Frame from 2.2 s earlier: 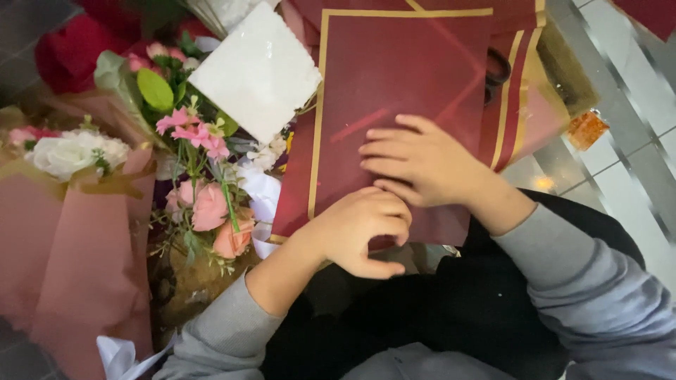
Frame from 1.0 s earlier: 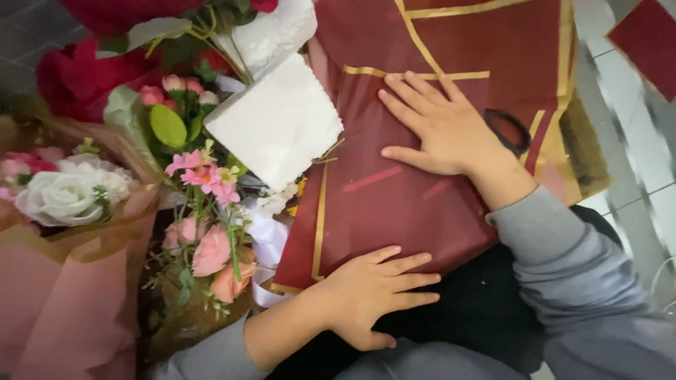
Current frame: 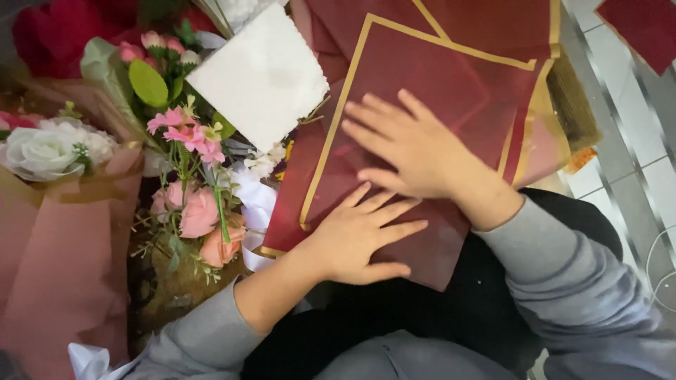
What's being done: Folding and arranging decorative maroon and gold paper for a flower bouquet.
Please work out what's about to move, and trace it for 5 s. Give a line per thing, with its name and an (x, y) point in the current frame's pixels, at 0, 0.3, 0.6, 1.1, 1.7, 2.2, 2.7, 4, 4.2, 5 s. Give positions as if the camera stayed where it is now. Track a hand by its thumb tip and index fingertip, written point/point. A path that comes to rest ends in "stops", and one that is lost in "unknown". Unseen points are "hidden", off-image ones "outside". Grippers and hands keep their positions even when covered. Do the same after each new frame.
translucent maroon sheet with gold border on two sides: (417, 148) (404, 148) (407, 146) (408, 146) (402, 152) (402, 147) (403, 145) (401, 157) (402, 156) (406, 137)
left hand: (406, 271)/(424, 223) (399, 254)/(395, 225) (398, 259)/(392, 235) (394, 257)/(400, 227) (397, 265)/(413, 218) (400, 256)/(415, 211) (402, 258)/(412, 211) (402, 261)/(411, 212) (401, 264)/(412, 213) (397, 261)/(406, 252)
right hand: (363, 175)/(349, 123) (361, 216)/(332, 197) (349, 229)/(324, 206) (348, 229)/(327, 201) (363, 155)/(346, 111) (404, 63)/(400, 63) (354, 193)/(332, 168) (365, 127)/(354, 73) (364, 114)/(368, 44) (386, 201)/(367, 151)

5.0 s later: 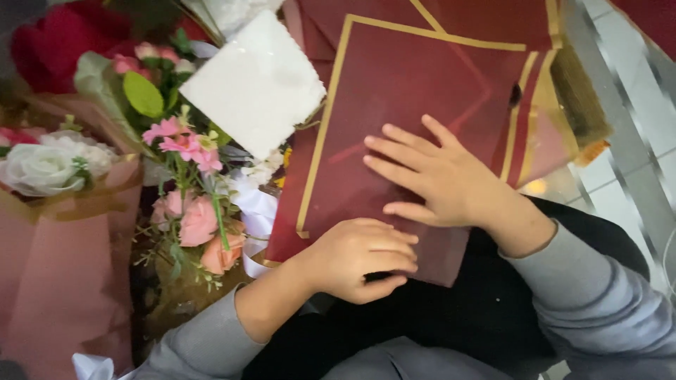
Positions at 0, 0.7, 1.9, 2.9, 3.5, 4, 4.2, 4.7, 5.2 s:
translucent maroon sheet with gold border on two sides: (410, 146) (402, 144) (397, 152) (406, 151) (405, 151) (401, 154) (407, 158) (412, 161) (415, 157)
left hand: (400, 276)/(409, 268) (397, 288)/(409, 274) (384, 306)/(406, 286) (391, 287)/(398, 285) (395, 282)/(398, 274) (388, 291)/(404, 271) (388, 292)/(406, 271) (390, 288)/(408, 268) (390, 281)/(409, 263)
right hand: (389, 211)/(368, 160) (386, 231)/(366, 190) (415, 78)/(435, 16) (350, 224)/(322, 180) (343, 220)/(321, 193) (360, 165)/(341, 120) (372, 124)/(357, 72) (380, 96)/(400, 13) (348, 216)/(325, 166)

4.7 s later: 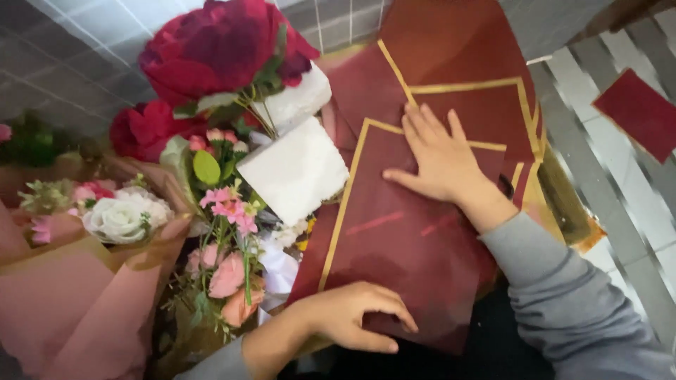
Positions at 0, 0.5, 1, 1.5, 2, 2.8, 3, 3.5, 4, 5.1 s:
translucent maroon sheet with gold border on two sides: (414, 232) (416, 229) (405, 220) (405, 219) (404, 223) (404, 227) (404, 227) (400, 226) (399, 223) (394, 226)
left hand: (391, 349)/(408, 331) (393, 344)/(411, 328) (396, 347)/(403, 337) (386, 351)/(378, 346) (382, 353)/(370, 351) (373, 332)/(383, 329) (355, 304)/(374, 295) (397, 329)/(397, 321) (403, 317)/(382, 240) (396, 322)/(395, 263)
right hand: (390, 176)/(407, 117) (357, 277)/(340, 231) (360, 278)/(345, 251) (364, 264)/(345, 222) (376, 208)/(365, 161) (386, 162)/(377, 119) (379, 192)/(364, 154) (362, 279)/(342, 244) (370, 296)/(364, 254) (397, 178)/(399, 136)

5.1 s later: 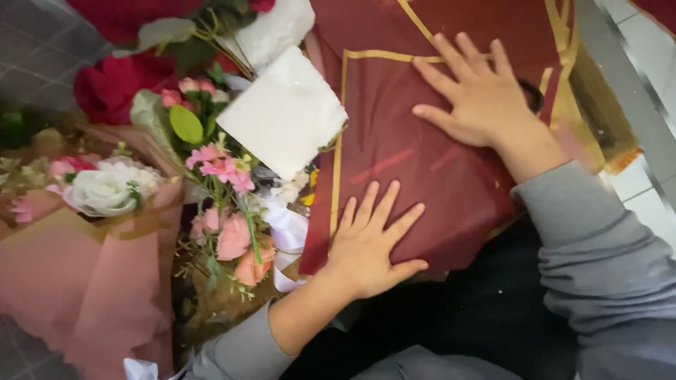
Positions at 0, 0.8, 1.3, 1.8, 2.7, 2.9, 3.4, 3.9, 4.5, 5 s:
translucent maroon sheet with gold border on two sides: (417, 167) (421, 163) (434, 168) (432, 149) (427, 162) (430, 162) (424, 158) (425, 151) (435, 154) (427, 155)
long maroon sheet with gold edge: (368, 26) (368, 26) (368, 26) (368, 26) (373, 7) outside (412, 7) stops
left hand: (422, 267)/(419, 206) (417, 264)/(416, 204) (426, 254)/(409, 202) (409, 250)/(411, 199) (417, 244)/(411, 191) (419, 244)/(415, 191) (383, 193)/(385, 174) (391, 206)/(389, 175) (386, 193)/(390, 183) (413, 189)/(409, 177)
right hand: (420, 111)/(421, 60) (438, 77)/(440, 17) (373, 247)/(345, 209) (371, 255)/(337, 212) (421, 125)/(410, 56) (434, 101)/(438, 40) (431, 78)/(413, 80) (419, 95)/(423, 89) (443, 101)/(433, 86) (436, 86)/(419, 84)

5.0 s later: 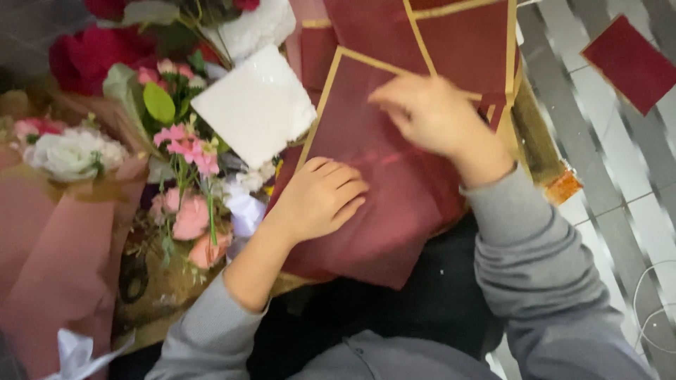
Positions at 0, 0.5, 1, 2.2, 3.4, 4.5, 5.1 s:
translucent maroon sheet with gold border on two sides: (378, 169) (388, 165) (381, 170) (385, 207) (382, 215) (365, 213) (365, 217)
left hand: (364, 199)/(362, 188) (356, 199)/(354, 173) (351, 188)/(350, 154) (346, 177)/(352, 145) (344, 173)/(353, 158) (345, 160)/(347, 159) (346, 163)/(345, 162)
right hand: (391, 106)/(376, 103) (347, 155)/(333, 130) (397, 110)/(397, 58) (409, 99)/(403, 74) (343, 146)/(343, 124) (361, 146)/(357, 125) (373, 141)/(372, 107)

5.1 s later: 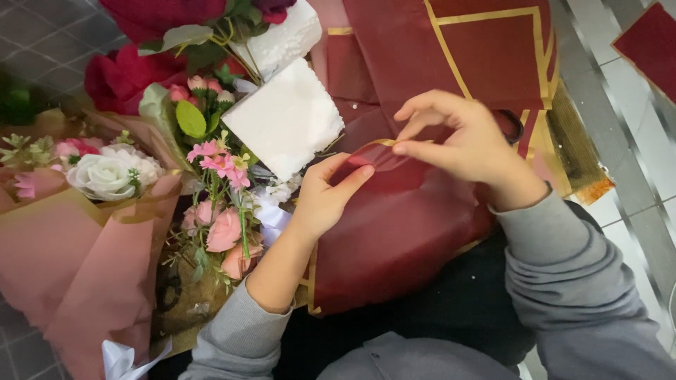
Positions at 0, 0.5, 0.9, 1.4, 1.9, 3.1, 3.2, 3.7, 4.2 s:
translucent maroon sheet with gold border on two sides: (393, 227) (397, 214) (399, 201) (391, 207) (396, 202) (391, 188) (399, 181) (379, 146) (376, 142)
left hand: (373, 173)/(372, 172) (365, 161)/(369, 160) (356, 160)/(360, 149) (344, 160)/(347, 139) (344, 164)/(345, 136) (301, 164)/(292, 126) (302, 176)/(294, 130) (331, 179)/(330, 180) (332, 175)/(331, 176)
right hand: (401, 151)/(400, 118) (476, 95)/(464, 111) (424, 119)/(415, 132) (430, 110)/(428, 149) (429, 124)/(422, 138) (467, 137)/(478, 76) (473, 106)/(495, 55) (461, 101)/(500, 19) (461, 169)/(449, 123)

